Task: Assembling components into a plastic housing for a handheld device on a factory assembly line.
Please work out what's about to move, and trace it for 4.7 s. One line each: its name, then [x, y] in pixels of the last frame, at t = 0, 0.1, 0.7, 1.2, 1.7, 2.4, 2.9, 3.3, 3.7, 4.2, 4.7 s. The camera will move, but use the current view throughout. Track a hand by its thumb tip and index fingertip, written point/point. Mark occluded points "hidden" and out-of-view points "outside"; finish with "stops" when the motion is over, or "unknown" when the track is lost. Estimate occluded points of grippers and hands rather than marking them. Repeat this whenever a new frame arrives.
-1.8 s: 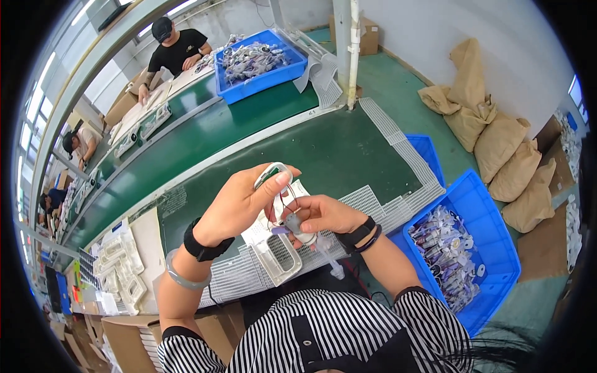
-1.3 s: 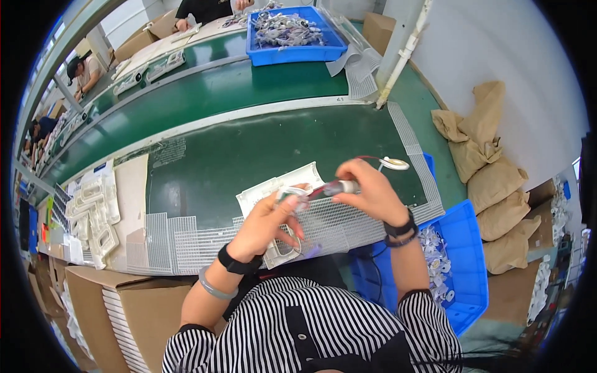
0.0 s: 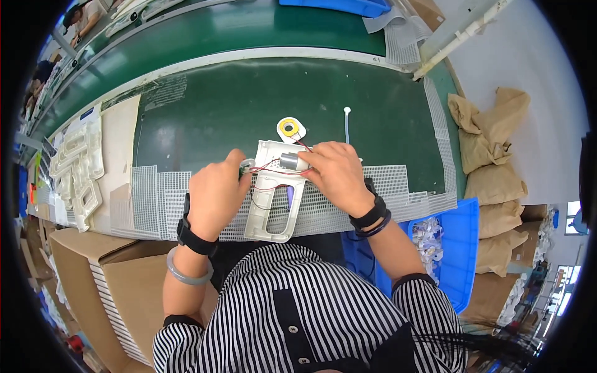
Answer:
white plastic gun-shaped housing half: [278, 177] [278, 175] [280, 175] [279, 175] [279, 177] [279, 181] [281, 180] [281, 181] [278, 180] [273, 188] [272, 186]
wired motor assembly with purple battery and tube: [290, 161] [291, 161] [287, 160] [287, 161] [287, 163] [287, 164] [290, 165] [291, 166] [289, 166] [278, 166] [277, 161]
left hand: [246, 172]/[239, 160] [248, 164]/[241, 151] [248, 158]/[236, 151] [255, 161]/[247, 137] [255, 154]/[253, 138] [253, 162]/[249, 142] [272, 209]/[279, 197] [257, 192]/[259, 191] [239, 162]/[249, 182] [251, 204]/[257, 189] [269, 216]/[258, 189]
right hand: [306, 172]/[302, 156] [305, 175]/[302, 157] [300, 174]/[299, 158] [299, 174]/[299, 158] [300, 176]/[300, 162] [298, 178]/[299, 165] [299, 180]/[300, 163] [300, 182]/[301, 165] [304, 183]/[303, 161] [284, 189]/[270, 167] [279, 181]/[278, 174]

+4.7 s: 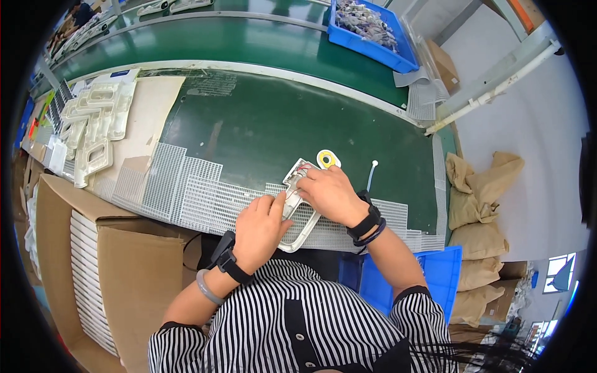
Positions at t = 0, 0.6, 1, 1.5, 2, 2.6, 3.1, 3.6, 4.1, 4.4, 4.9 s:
white plastic gun-shaped housing half: [297, 198] [297, 199] [300, 200] [317, 199] [321, 199] [324, 210] [324, 210] [309, 214] [317, 212] [314, 213] [318, 187]
wired motor assembly with purple battery and tube: [306, 177] [305, 179] [307, 178] [332, 186] [321, 192] [357, 203] [338, 198] [336, 204] [341, 200] [336, 198] [318, 187]
left hand: [288, 224]/[285, 197] [282, 222]/[286, 205] [287, 240]/[290, 202] [332, 173]/[331, 158] [320, 154]/[319, 140] [337, 204]/[353, 200] [329, 230]/[345, 227] [348, 214]/[352, 209] [353, 207]/[364, 202] [353, 208]/[361, 205] [358, 212]/[357, 208]
right hand: [302, 195]/[302, 189] [299, 194]/[301, 190] [307, 193]/[303, 190] [363, 221]/[365, 210] [359, 224]/[361, 219] [378, 222]/[365, 198] [335, 262]/[342, 229] [339, 261]/[352, 238] [361, 233]/[375, 221] [363, 228]/[377, 208] [365, 229]/[378, 203]

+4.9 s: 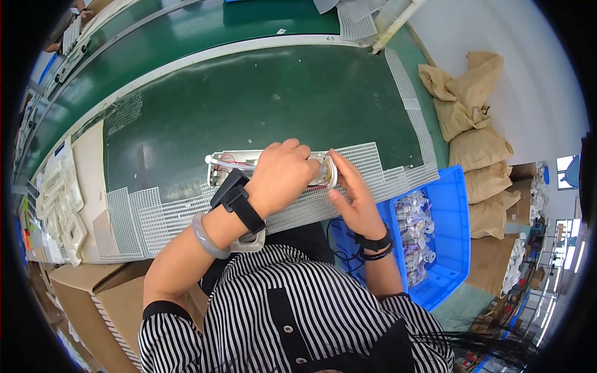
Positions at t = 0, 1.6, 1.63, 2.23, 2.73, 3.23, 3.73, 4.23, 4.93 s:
white plastic gun-shaped housing half: [250, 168] [250, 166] [250, 167] [252, 168] [251, 168] [261, 179] stops
left hand: [311, 175]/[309, 170] [307, 174]/[311, 165] [307, 174]/[311, 164] [306, 170]/[310, 163] [304, 171]/[303, 167] [246, 200]/[252, 185] [235, 184]/[240, 165] [240, 199]/[240, 181] [240, 201]/[240, 180]
right hand: [325, 192]/[330, 157] [327, 188]/[329, 163] [327, 188]/[330, 163] [331, 181]/[332, 156] [326, 183]/[329, 161] [310, 191]/[311, 180] [307, 187]/[313, 180] [305, 180]/[311, 174] [308, 171]/[310, 166]

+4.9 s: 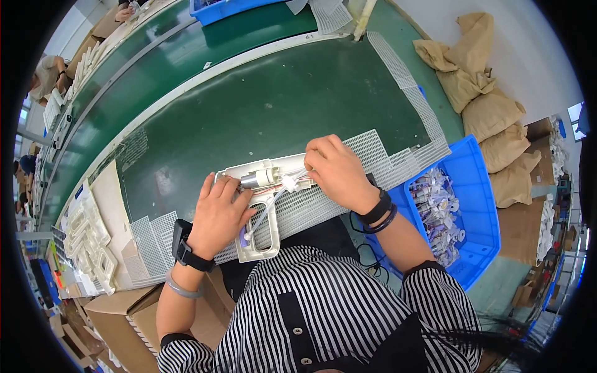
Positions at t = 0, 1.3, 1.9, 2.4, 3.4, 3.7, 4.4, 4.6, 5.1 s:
white plastic gun-shaped housing half: [267, 188] [279, 186] [270, 177] [260, 192] [276, 177] [279, 171] [280, 170] [280, 170] [262, 188]
wired motor assembly with purple battery and tube: [256, 179] [280, 181] [265, 182] [254, 179] [281, 180] [279, 178] [281, 179] [281, 179] [257, 177]
left hand: [252, 212]/[249, 192] [278, 190]/[290, 175] [300, 193]/[304, 180] [229, 221]/[219, 202] [303, 188]/[297, 177] [298, 193]/[294, 181] [296, 194]/[297, 179] [293, 194]/[297, 178] [240, 220]/[233, 197]
right hand: [311, 172]/[312, 166] [309, 189]/[311, 179] [310, 190]/[309, 177] [299, 145]/[296, 139] [319, 187]/[309, 161] [317, 188]/[308, 162] [316, 188]/[306, 161] [316, 187]/[308, 161] [301, 148]/[291, 131]

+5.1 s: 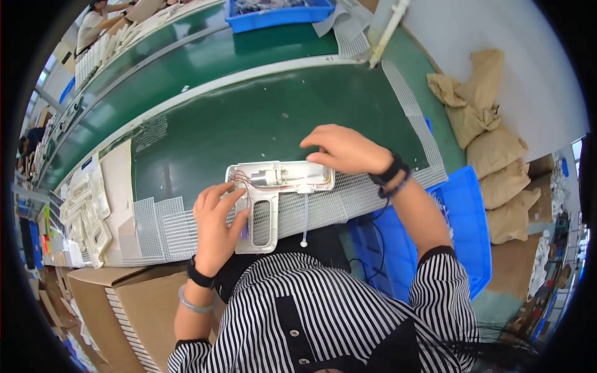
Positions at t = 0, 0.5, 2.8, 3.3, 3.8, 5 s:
white plastic gun-shaped housing half: [268, 187] [259, 189] [127, 50] stops
wired motor assembly with purple battery and tube: [265, 177] [260, 174] [130, 48] stops
white plastic gun-shaped housing half: hidden [77, 205] [117, 194] [181, 186] [246, 179] [287, 161]
left hand: [243, 214]/[241, 192] [176, 244]/[169, 234] [172, 197]/[160, 188] [191, 214]/[178, 200] [235, 207]/[224, 190] [263, 195]/[264, 172]
right hand: [309, 157]/[302, 141] [286, 158]/[292, 160] [557, 276]/[562, 248] unknown

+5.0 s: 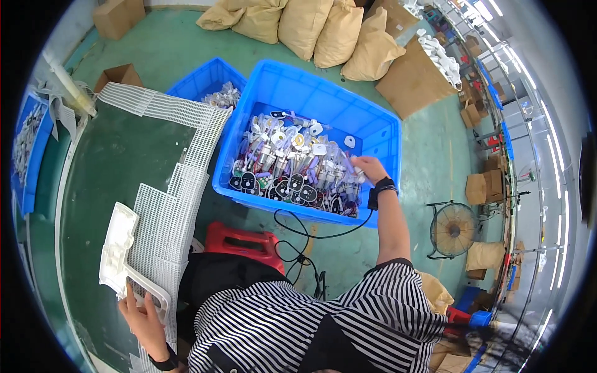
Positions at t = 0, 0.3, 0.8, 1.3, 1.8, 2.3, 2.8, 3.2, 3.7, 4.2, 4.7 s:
white plastic gun-shaped housing half: [123, 259] [122, 258] [131, 285] stops
wired motor assembly with purple battery and tube: [354, 171] [356, 121] [100, 282] [96, 315] [89, 313] [92, 306] [100, 319] [103, 359] [120, 355] [119, 340] [107, 334]
left hand: [143, 297]/[125, 283] [146, 302]/[131, 289] [72, 291]/[104, 260] [70, 328]/[61, 292] [82, 331]/[70, 307] [98, 326]/[94, 310] [127, 340]/[108, 310] [105, 343]/[91, 326] [98, 362]/[84, 328] [98, 348]/[95, 339] [77, 348]/[81, 334]
right hand: [351, 163]/[351, 164] [372, 104]/[350, 105] [108, 286]/[93, 275] [113, 313]/[97, 300] [80, 309]/[66, 301] [69, 305]/[66, 301] [80, 332]/[81, 334] [82, 352]/[86, 351] [106, 355]/[103, 352] [110, 326]/[101, 316] [137, 320]/[115, 307]

